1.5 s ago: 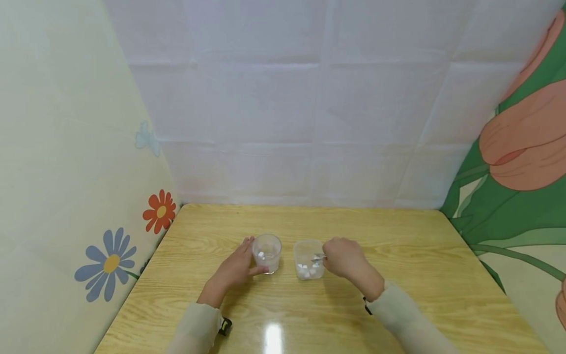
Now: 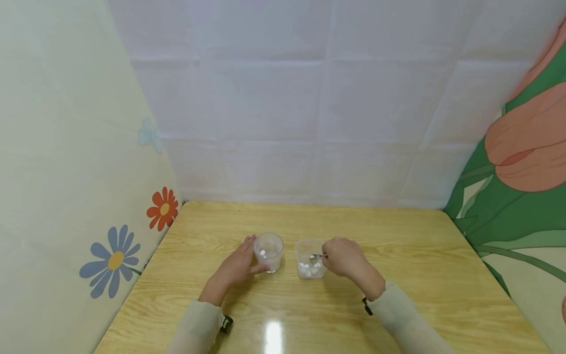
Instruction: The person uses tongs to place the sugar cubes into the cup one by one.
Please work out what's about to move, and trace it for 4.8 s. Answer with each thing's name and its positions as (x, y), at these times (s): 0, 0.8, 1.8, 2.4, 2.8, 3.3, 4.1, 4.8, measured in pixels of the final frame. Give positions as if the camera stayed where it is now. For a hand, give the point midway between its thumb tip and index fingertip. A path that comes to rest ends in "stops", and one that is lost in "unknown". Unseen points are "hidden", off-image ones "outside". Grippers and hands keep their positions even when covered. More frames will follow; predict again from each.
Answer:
metal tongs: (320, 257) (322, 252) (324, 247) (323, 244) (318, 242) (309, 240) (295, 240) (288, 244)
white sugar cube: (312, 257) (312, 251) (311, 245) (308, 241) (302, 238) (293, 236) (279, 237) (272, 242)
right hand: (333, 262) (332, 260) (332, 254) (330, 250) (325, 249) (316, 247) (301, 247) (293, 249)

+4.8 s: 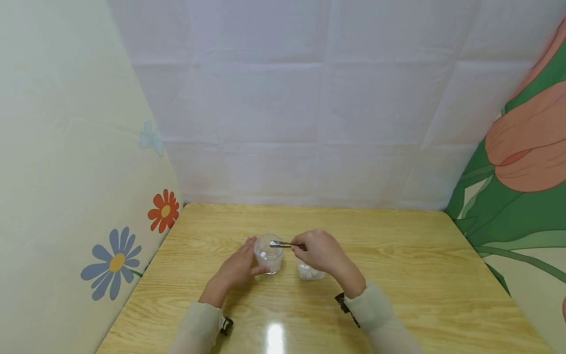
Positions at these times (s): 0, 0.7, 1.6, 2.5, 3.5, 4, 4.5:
metal tongs: (288, 245) (283, 249) (280, 251) (275, 254) (279, 249) (290, 242) (310, 238)
white sugar cube: (272, 243) (270, 248) (270, 251) (267, 255) hidden hidden hidden
right hand: (293, 251) (288, 255) (286, 256) (284, 260) (286, 257) (297, 249) (316, 245)

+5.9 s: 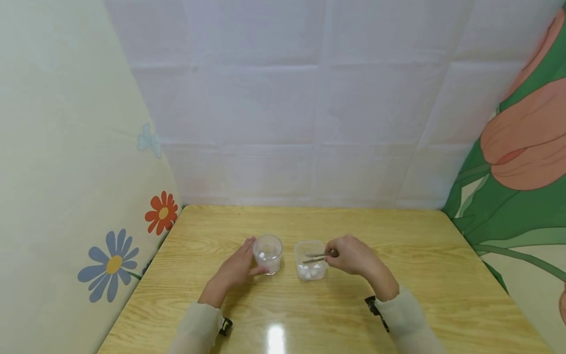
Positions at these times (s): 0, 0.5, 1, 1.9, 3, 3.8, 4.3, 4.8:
white sugar cube: hidden hidden hidden hidden (303, 265) (302, 263) (300, 255) (294, 250)
right hand: (328, 262) (327, 265) (326, 265) (324, 264) (323, 267) (325, 264) (326, 257) (322, 253)

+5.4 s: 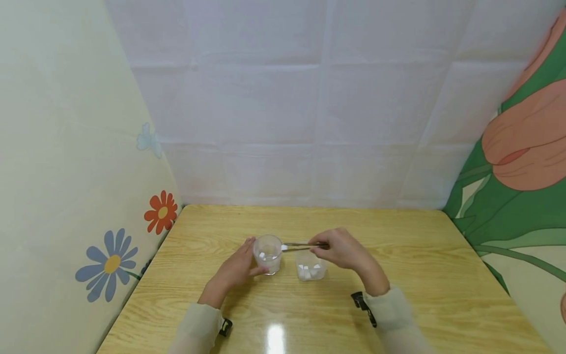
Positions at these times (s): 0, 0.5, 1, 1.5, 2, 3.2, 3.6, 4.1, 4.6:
metal tongs: (305, 246) (296, 247) (288, 247) (283, 249) (278, 250) (273, 254) (278, 248) (292, 237) (310, 235)
white sugar cube: (284, 248) (276, 248) (271, 248) (269, 250) (267, 252) (266, 257) stops
right hand: (312, 251) (302, 252) (295, 251) (289, 254) (284, 254) (282, 259) (285, 253) (298, 244) (318, 240)

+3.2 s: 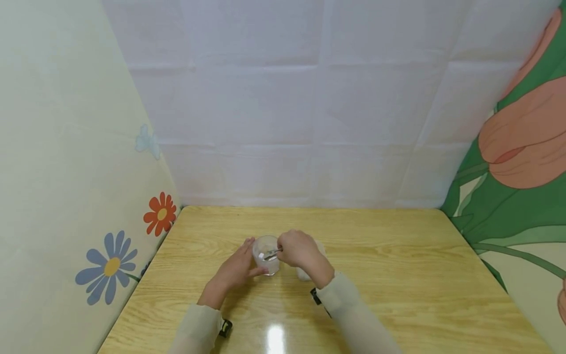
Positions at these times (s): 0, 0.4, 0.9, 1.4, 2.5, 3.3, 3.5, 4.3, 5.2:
metal tongs: (273, 255) (278, 249) (292, 238) (310, 235) (326, 251) (321, 261) stops
right hand: (282, 259) (284, 253) (297, 244) (317, 240) (333, 256) (329, 265) stops

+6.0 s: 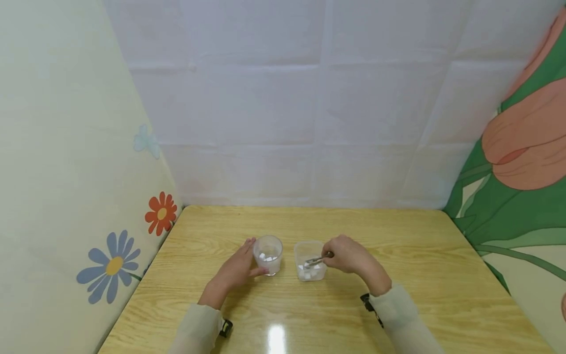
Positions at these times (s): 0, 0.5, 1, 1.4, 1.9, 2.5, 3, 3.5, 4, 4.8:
metal tongs: (319, 259) (321, 255) (322, 251) (320, 246) (313, 245) (301, 243) (291, 246) (285, 248) (281, 249) (279, 249)
white sugar cube: (307, 264) (306, 259) (304, 252) (300, 247) (292, 245) (280, 243) (271, 247) (268, 249) (267, 250) (269, 256)
right hand: (327, 264) (328, 261) (329, 255) (327, 252) (320, 251) (307, 250) (297, 252) (291, 254) (287, 255) (285, 255)

